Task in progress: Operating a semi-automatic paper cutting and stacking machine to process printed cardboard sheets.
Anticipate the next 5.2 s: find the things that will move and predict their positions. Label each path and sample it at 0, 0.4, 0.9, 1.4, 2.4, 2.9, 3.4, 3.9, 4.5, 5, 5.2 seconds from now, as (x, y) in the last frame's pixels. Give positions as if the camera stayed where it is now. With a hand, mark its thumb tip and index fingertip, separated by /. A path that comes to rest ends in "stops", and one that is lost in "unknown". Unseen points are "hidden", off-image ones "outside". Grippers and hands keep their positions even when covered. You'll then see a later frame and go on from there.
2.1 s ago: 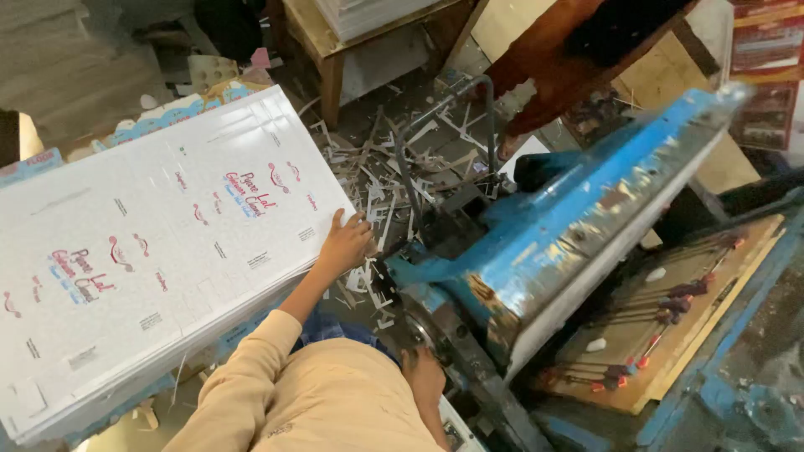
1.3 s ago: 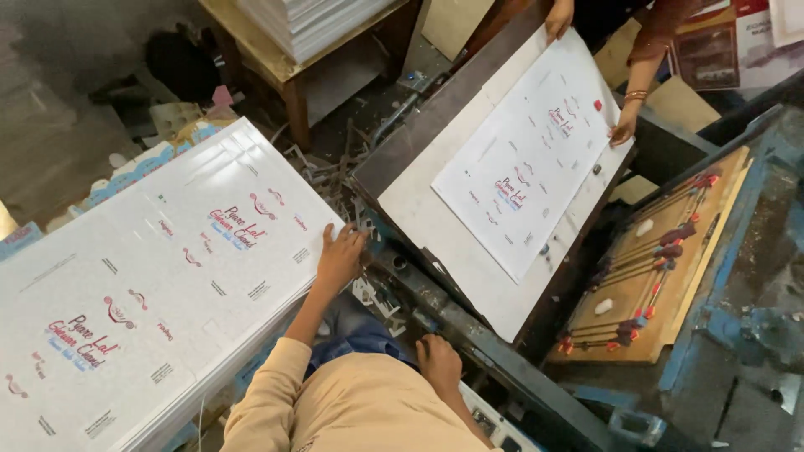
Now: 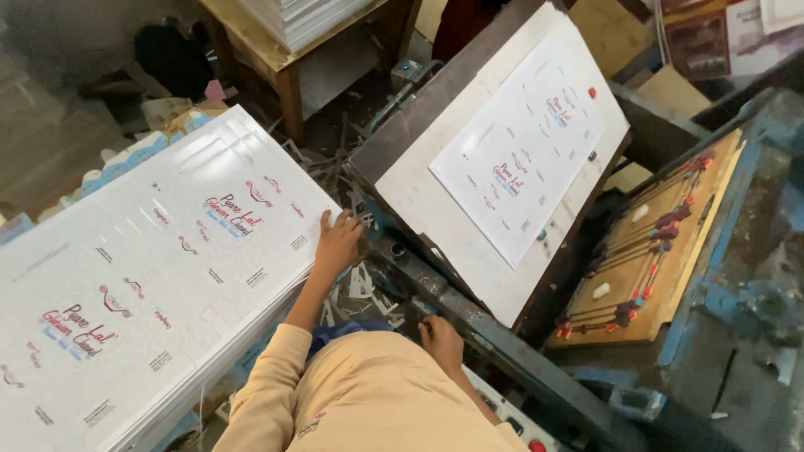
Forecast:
white printed cardboard sheet: (523, 148) (523, 148) hidden hidden (536, 137) (357, 187) (141, 307) (153, 302) (144, 303) (128, 304) (133, 310)
left hand: (353, 240)/(359, 225) (333, 233)/(336, 224) (336, 230)/(341, 223) (338, 234)/(340, 228) (431, 164)/(419, 166) (203, 164)/(185, 165) outside outside outside (55, 416)/outside (46, 422)/outside
right hand: (419, 325)/(425, 323) (415, 310)/(422, 308) (417, 307)/(424, 304) (414, 314)/(421, 311) (422, 317)/(430, 312) (454, 278)/(429, 285) (350, 219)/(350, 212) (343, 213)/(343, 205) (335, 220)/(337, 210) stops

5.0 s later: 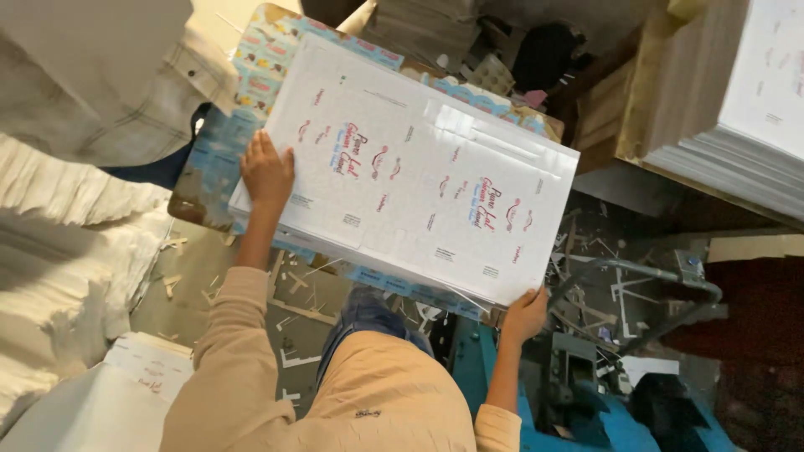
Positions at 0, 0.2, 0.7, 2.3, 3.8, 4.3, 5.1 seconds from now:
white printed cardboard sheet: (412, 173) (410, 180) (443, 195) hidden hidden hidden hidden
white printed cardboard sheet: hidden hidden hidden (401, 182) (371, 170) (349, 132) (349, 132)
thin white paper strip: hidden hidden hidden hidden (444, 291) (441, 269) (403, 327)
left hand: (291, 151)/(259, 130) (288, 150)/(258, 131) (459, 271)/(462, 245) (293, 40)/(288, 21) (271, 56)/(245, 36) (387, 186)/(383, 165) (432, 274)/(435, 261)
right hand: (532, 288)/(542, 284) (532, 288)/(542, 285) (514, 364)/(518, 360) (523, 315)/(531, 310) (493, 296)/(513, 293) (465, 290)/(465, 294) (436, 325)/(430, 330)

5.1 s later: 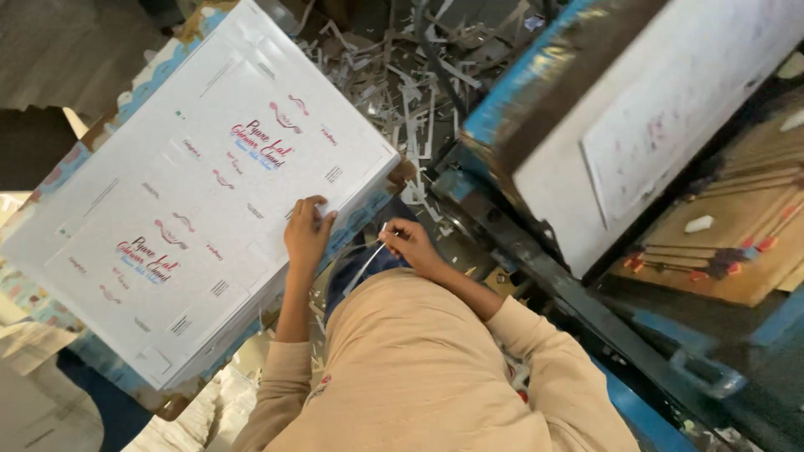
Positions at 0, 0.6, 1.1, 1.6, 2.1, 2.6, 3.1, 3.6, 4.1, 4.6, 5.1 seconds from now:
white printed cardboard sheet: (697, 94) (726, 13) (435, 96) (229, 197) (210, 198) (227, 192) (220, 196) (216, 181) stops
white printed cardboard sheet: hidden hidden (607, 20) (607, 20) (607, 20) (607, 20) (607, 20) (607, 20) (607, 20) outside (414, 91)
left hand: (335, 212)/(324, 202) (570, 59)/(555, 46) (241, 69)/(230, 71) outside (3, 238)/outside (88, 254)/(51, 271) (84, 261)/(41, 285) (340, 198)/(325, 183) (415, 166)/(403, 143) (539, 46)/(530, 41) (226, 23)/(211, 25)
right hand: (384, 234)/(387, 241) (480, 234)/(486, 217) (515, 163)/(492, 165) (391, 171)/(393, 171) (366, 178)/(365, 180) (387, 166)/(403, 154) (394, 162)/(404, 135) (355, 77)/(363, 83) (393, 137)/(395, 122) (550, 236)/(550, 231) (519, 168)/(490, 170)

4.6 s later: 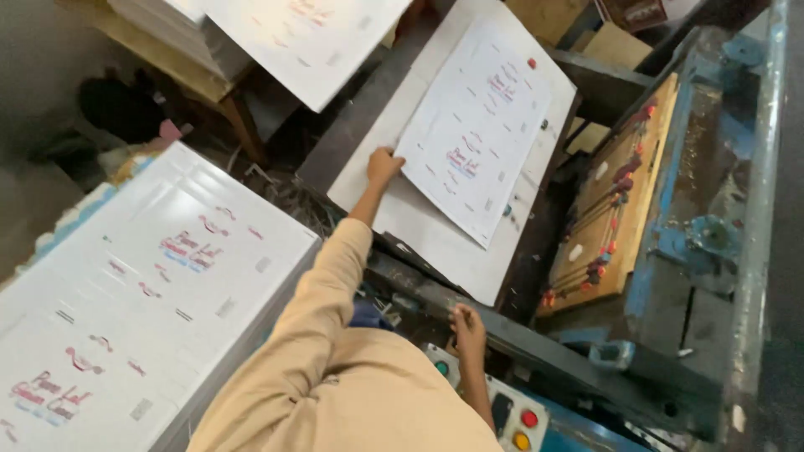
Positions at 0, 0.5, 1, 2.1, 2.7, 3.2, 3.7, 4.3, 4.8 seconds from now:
white printed cardboard sheet: (477, 123) (300, 208) (114, 335) (102, 344) (93, 336) (93, 336) (93, 336) (93, 336) hidden
white printed cardboard sheet: hidden (451, 124) (451, 124) hidden hidden hidden (500, 164) (272, 230) (53, 363)
left hand: (401, 163)/(395, 160) (107, 179)/(91, 182) outside outside (321, 338)/(321, 329) (413, 400)/(450, 369) (419, 211)/(409, 211) (69, 254)/(55, 255) outside
right hand: (453, 311)/(453, 307) (412, 256)/(391, 263) (309, 257)/(310, 249) (281, 262)/(285, 242) (347, 315)/(354, 302) (345, 332)/(352, 318) (378, 329)/(382, 319) (392, 257)/(380, 257) (266, 281)/(274, 260)

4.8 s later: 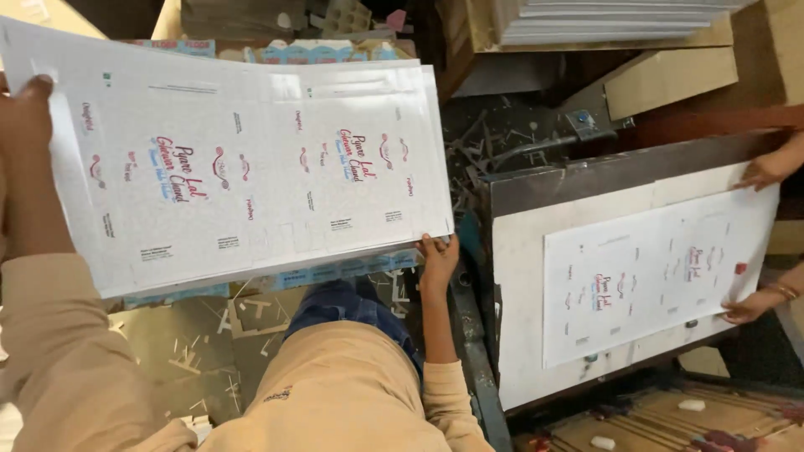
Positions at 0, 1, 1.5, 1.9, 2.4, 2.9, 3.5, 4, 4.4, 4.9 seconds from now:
white printed cardboard sheet: (270, 173) (254, 169) (257, 176) (315, 188) (315, 188) (315, 188) hidden hidden hidden hidden
white printed cardboard sheet: (651, 276) (651, 276) hidden hidden hidden (675, 308) (308, 220) (262, 201) (264, 195) (259, 200)
left hand: (45, 93)/(31, 78) (86, 234)/(61, 231) (128, 242)/(101, 229) (384, 275)/(376, 266) outside (593, 283)/(582, 278) (185, 152)/(169, 159) (52, 137)/(43, 132) (79, 140)/(43, 131) (101, 176)/(51, 177)
right hand: (425, 237)/(442, 225) (428, 241)/(446, 230) (422, 245)/(442, 234) (431, 266)/(453, 253) (447, 318)/(458, 306) (480, 359)/(482, 349) (464, 278)/(461, 268) (434, 252)/(438, 248) stops

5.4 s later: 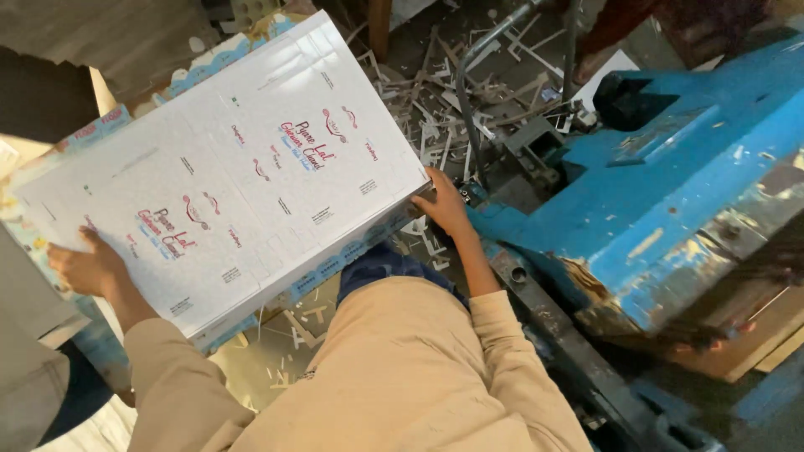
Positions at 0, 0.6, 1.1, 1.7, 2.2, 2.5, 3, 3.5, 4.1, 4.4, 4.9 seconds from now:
white printed cardboard sheet: (606, 92) (606, 92) (606, 92) (770, 158) (332, 211) (250, 216) (245, 219) (238, 218) (248, 208) (251, 212) (275, 209)
left hand: (82, 230)/(41, 247) (232, 201)/(205, 189) (635, 337)/(668, 309) (537, 101)/(529, 94) (100, 180)/(84, 174) (17, 200)/outside (86, 235)/(65, 232) (97, 231)/(71, 233) (159, 255)/(111, 268) (161, 257)/(121, 268) (168, 265)/(131, 270)
right hand: (410, 197)/(426, 167) (411, 195)/(422, 181) (468, 261)/(473, 252) (556, 273)/(538, 266) (465, 187)/(466, 178) (432, 183)/(434, 174) (435, 187)/(437, 180) (433, 189)/(437, 181) (437, 185)/(438, 166) (438, 190)/(438, 175) (439, 191)/(438, 172)

